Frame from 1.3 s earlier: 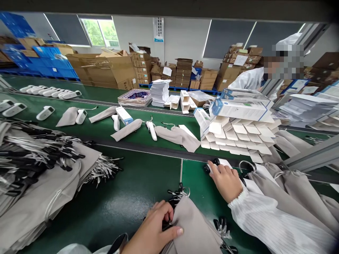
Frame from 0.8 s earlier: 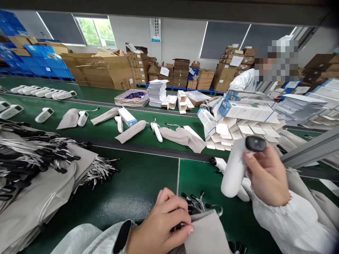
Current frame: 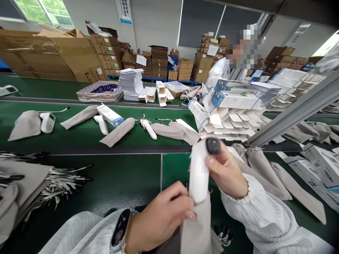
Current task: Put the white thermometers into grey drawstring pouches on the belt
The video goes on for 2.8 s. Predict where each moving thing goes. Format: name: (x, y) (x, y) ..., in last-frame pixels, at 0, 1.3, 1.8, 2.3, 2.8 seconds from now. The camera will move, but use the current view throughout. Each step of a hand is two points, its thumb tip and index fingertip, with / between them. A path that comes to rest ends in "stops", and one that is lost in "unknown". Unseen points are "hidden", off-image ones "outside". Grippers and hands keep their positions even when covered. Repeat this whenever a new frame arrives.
white thermometer: hidden hidden (215, 103) (172, 141) (173, 163)
grey drawstring pouch: hidden (168, 181) (163, 191) (161, 196) (162, 195)

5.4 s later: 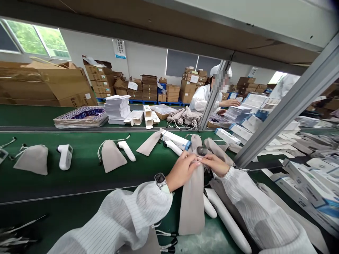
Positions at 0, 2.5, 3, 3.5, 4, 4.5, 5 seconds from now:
white thermometer: (174, 147) (202, 142) (157, 164) (157, 173) hidden hidden hidden
grey drawstring pouch: hidden hidden (141, 231) (150, 213) (150, 221) (165, 153) (174, 149)
white thermometer: (127, 150) (127, 150) (127, 150) (127, 150) (127, 150) (172, 145) (200, 141)
grey drawstring pouch: hidden hidden hidden hidden hidden (161, 229) (153, 232)
right hand: (200, 155)/(195, 155) (204, 146)/(205, 142) (157, 166)/(176, 132) (159, 167)/(161, 152) (170, 188)/(163, 176) (181, 136)/(182, 135) (196, 139)/(202, 131)

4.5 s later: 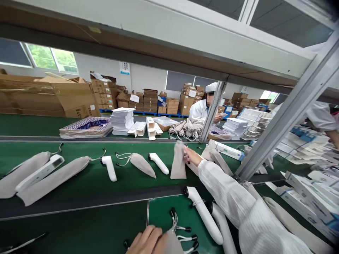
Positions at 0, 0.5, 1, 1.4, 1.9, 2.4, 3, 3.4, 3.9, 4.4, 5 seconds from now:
grey drawstring pouch: (179, 162) (186, 158) (186, 158) (186, 158) (186, 158) (186, 158) hidden hidden hidden hidden hidden
white thermometer: (187, 156) (204, 152) (171, 181) hidden hidden hidden hidden hidden hidden hidden hidden
grey drawstring pouch: (172, 244) (167, 245) (159, 245) (155, 250) (185, 211) (204, 167) (204, 167) (204, 167) (204, 167) (204, 167) hidden
white thermometer: (159, 163) (159, 163) (159, 163) (159, 163) (159, 163) (185, 158) (164, 165) (159, 178) hidden hidden hidden
grey drawstring pouch: hidden hidden hidden hidden (183, 250) (168, 232) (173, 240) (176, 242) (138, 249) (169, 242) (217, 164)
white thermometer: (110, 168) (110, 168) (110, 168) (110, 168) (110, 168) (110, 168) (110, 168) (110, 168) (110, 168) (110, 168) (188, 158)
right hand: (186, 146)/(187, 146) (200, 150)/(205, 143) (174, 178)/(171, 167) (181, 188)/(181, 210) (191, 182)/(193, 172) (189, 162)/(188, 153) (175, 156)/(183, 137) (169, 170)/(175, 152) (156, 194)/(158, 215) (173, 250)/(162, 216) (189, 160)/(188, 154)

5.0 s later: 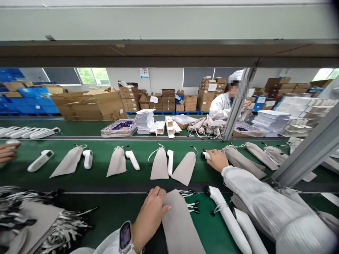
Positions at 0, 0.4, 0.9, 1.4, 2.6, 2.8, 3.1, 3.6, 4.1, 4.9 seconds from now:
white thermometer: (209, 156) (208, 149) (170, 187) hidden hidden hidden hidden hidden hidden hidden
grey drawstring pouch: (180, 224) (178, 230) (153, 229) (181, 237) (206, 169) (206, 169) (206, 169) (206, 169) hidden hidden
white thermometer: (170, 162) (170, 162) (170, 162) (170, 162) (178, 167) (169, 177) (171, 200) hidden hidden hidden
grey drawstring pouch: hidden hidden hidden (168, 251) (184, 246) (180, 243) (158, 246) outside (217, 161) (259, 166)
grey drawstring pouch: hidden hidden hidden hidden hidden hidden hidden outside outside (192, 253)
left hand: (167, 204)/(169, 196) (167, 205)/(171, 204) (167, 193)/(166, 201) (174, 210)/(170, 231) (177, 216)/(176, 224) (175, 209)/(170, 221) (170, 202)/(167, 211) (165, 212)/(150, 233) (159, 245)/(152, 243) (159, 221)/(171, 213)
right hand: (209, 158)/(208, 152) (208, 143)/(213, 133) (172, 177)/(169, 181) (187, 224)/(179, 208) (188, 156)/(195, 135) (176, 167)/(180, 150) (174, 192)/(169, 200) (197, 222)/(186, 203) (213, 146)/(222, 138) (175, 215)/(173, 214)

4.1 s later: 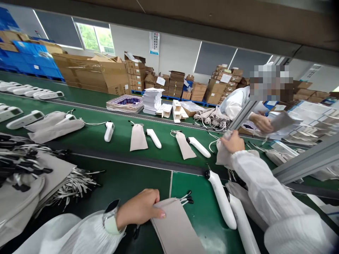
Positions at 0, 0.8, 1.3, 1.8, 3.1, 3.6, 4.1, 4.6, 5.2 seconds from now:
grey drawstring pouch: (225, 150) (279, 159) (279, 159) (279, 159) hidden hidden hidden hidden hidden
white thermometer: (199, 147) (199, 147) (219, 144) (203, 150) hidden hidden hidden hidden hidden
grey drawstring pouch: (177, 228) (189, 219) (181, 210) (195, 221) hidden (237, 153) stops
white thermometer: (154, 138) (154, 138) (154, 138) (154, 138) (154, 138) (201, 139) (186, 159) (188, 159) hidden
grey drawstring pouch: hidden hidden hidden hidden (153, 213) (158, 215) (170, 218) (172, 215) (166, 213)
left hand: (161, 208)/(155, 206) (163, 191)/(174, 186) (170, 184)/(171, 187) (179, 192)/(175, 196) (160, 184)/(163, 173) (155, 186)/(150, 190) (174, 181)/(170, 188) (177, 179)/(174, 187) (172, 176)/(165, 182)
right hand: (222, 137)/(232, 130) (177, 188)/(174, 188) (212, 147)/(213, 143) (201, 148)/(207, 132) unknown

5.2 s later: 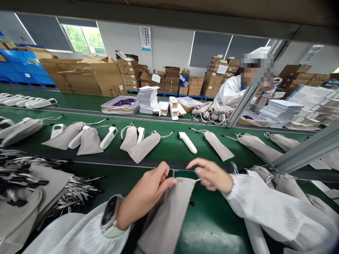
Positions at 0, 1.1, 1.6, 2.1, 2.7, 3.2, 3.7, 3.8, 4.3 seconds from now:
white thermometer: (188, 142) (188, 142) (209, 149) (262, 150) (268, 158) (201, 155) (201, 155) (200, 157) hidden
grey drawstring pouch: hidden (165, 215) (158, 237) hidden hidden hidden hidden hidden hidden
bunch of grey drawstring pouches: hidden outside outside (148, 227) (183, 233) (173, 228) stops
left hand: (172, 176)/(165, 183) (160, 191)/(159, 195) outside (167, 240)/(178, 206) (183, 188)/(186, 185) (179, 185)/(187, 185) (180, 183)/(182, 191) (184, 185)/(181, 191) (191, 166)/(188, 172)

